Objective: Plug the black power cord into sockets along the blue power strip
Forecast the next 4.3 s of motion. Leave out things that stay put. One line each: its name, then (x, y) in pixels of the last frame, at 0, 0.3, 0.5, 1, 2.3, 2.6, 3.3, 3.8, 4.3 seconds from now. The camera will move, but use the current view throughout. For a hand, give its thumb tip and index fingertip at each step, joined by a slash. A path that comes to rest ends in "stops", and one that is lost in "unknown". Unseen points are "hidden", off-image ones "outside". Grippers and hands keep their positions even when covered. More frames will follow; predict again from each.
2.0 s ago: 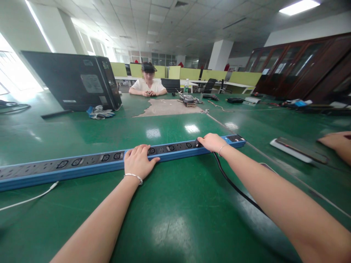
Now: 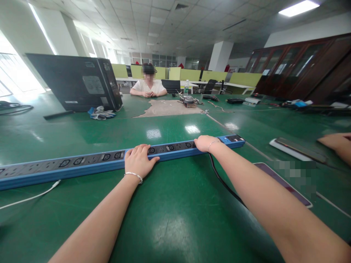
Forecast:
black power cord with plug: (222, 181) (221, 182) (220, 183) (237, 194) (195, 199) (192, 200) (190, 199) (184, 202) (182, 201)
right hand: (193, 142)/(197, 144) (194, 140)/(199, 144) (195, 140)/(200, 146) (197, 137)/(201, 142) (162, 142)/(167, 146) (161, 143)/(165, 148) (160, 145)/(164, 151) (159, 147)/(162, 148) (160, 143)/(164, 152)

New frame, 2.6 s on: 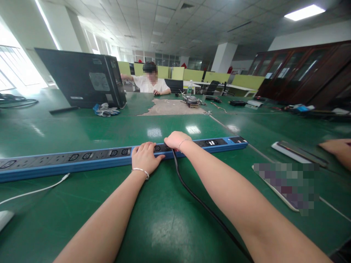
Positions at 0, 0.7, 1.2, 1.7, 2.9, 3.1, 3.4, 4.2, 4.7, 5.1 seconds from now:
black power cord with plug: (196, 197) (194, 197) (189, 200) (187, 199) (181, 197) (180, 196) (179, 196) (182, 198) stops
left hand: (163, 155)/(157, 145) (163, 155)/(157, 145) (163, 155)/(157, 145) (163, 155)/(156, 145) (172, 147)/(168, 146) (171, 147)/(169, 148) (171, 146)/(170, 148) (171, 143)/(168, 144) stops
right hand: (167, 141)/(170, 147) (166, 143)/(169, 149) (165, 145)/(168, 147) (166, 141)/(169, 150) (186, 148)/(182, 143) unknown

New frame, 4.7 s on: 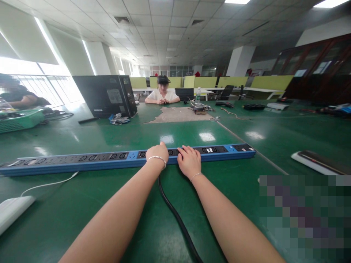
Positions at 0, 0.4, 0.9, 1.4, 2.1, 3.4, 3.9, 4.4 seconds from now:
black power cord with plug: (170, 206) (171, 206) (169, 205) (131, 201) (128, 207) (131, 210) stops
left hand: (165, 149)/(162, 149) (165, 149)/(162, 149) (164, 148)/(161, 149) (139, 131)/(136, 135) (132, 149)/(128, 152) (134, 150)/(130, 152) stops

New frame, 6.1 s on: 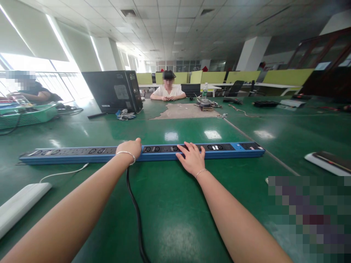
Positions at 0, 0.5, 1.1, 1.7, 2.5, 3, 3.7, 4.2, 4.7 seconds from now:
black power cord with plug: (135, 203) (134, 202) (128, 191) (97, 202) (99, 200) (103, 204) (105, 205) (102, 202) (100, 202)
left hand: (140, 144)/(138, 146) (140, 143)/(136, 145) (126, 116)/(119, 120) (106, 144)/(98, 149) (112, 145)/(105, 147) (112, 145)/(104, 147) (111, 145)/(106, 148) stops

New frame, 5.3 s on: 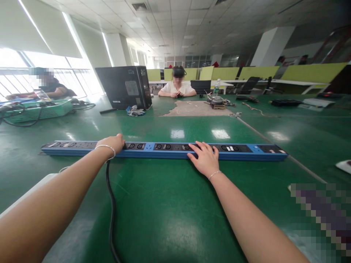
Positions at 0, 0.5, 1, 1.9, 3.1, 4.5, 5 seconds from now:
black power cord with plug: (112, 197) (116, 197) (94, 202) (139, 197) (140, 198) (140, 192) (140, 192)
left hand: (125, 141)/(120, 142) (120, 136)/(114, 139) (108, 137)/(103, 144) (149, 141)/(144, 148) (151, 143)/(145, 142) (140, 146)/(143, 142) (151, 151)/(148, 143)
right hand: (189, 153)/(190, 146) (189, 153)/(190, 146) (189, 153)/(190, 146) (189, 153)/(190, 146) (189, 153)/(190, 146) (189, 154)/(190, 146) (169, 154)/(165, 153)

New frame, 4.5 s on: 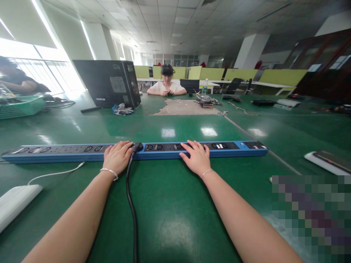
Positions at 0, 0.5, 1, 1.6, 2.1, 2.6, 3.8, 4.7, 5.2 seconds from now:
black power cord with plug: (130, 199) (130, 199) (133, 196) (133, 197) (133, 197) (165, 193) (181, 194) (173, 198) (173, 195)
left hand: (130, 147)/(132, 143) (142, 152)/(138, 143) (133, 151)/(137, 144) (133, 152)/(138, 144) (136, 151)/(138, 144) (143, 153)/(138, 143) stops
right hand: (181, 153)/(182, 145) (161, 154)/(157, 154) (133, 151)/(132, 144) (133, 153)/(132, 144) (139, 147)/(134, 140) (159, 141)/(159, 135) (167, 145)/(166, 137) (167, 148)/(167, 140) (167, 148)/(167, 141)

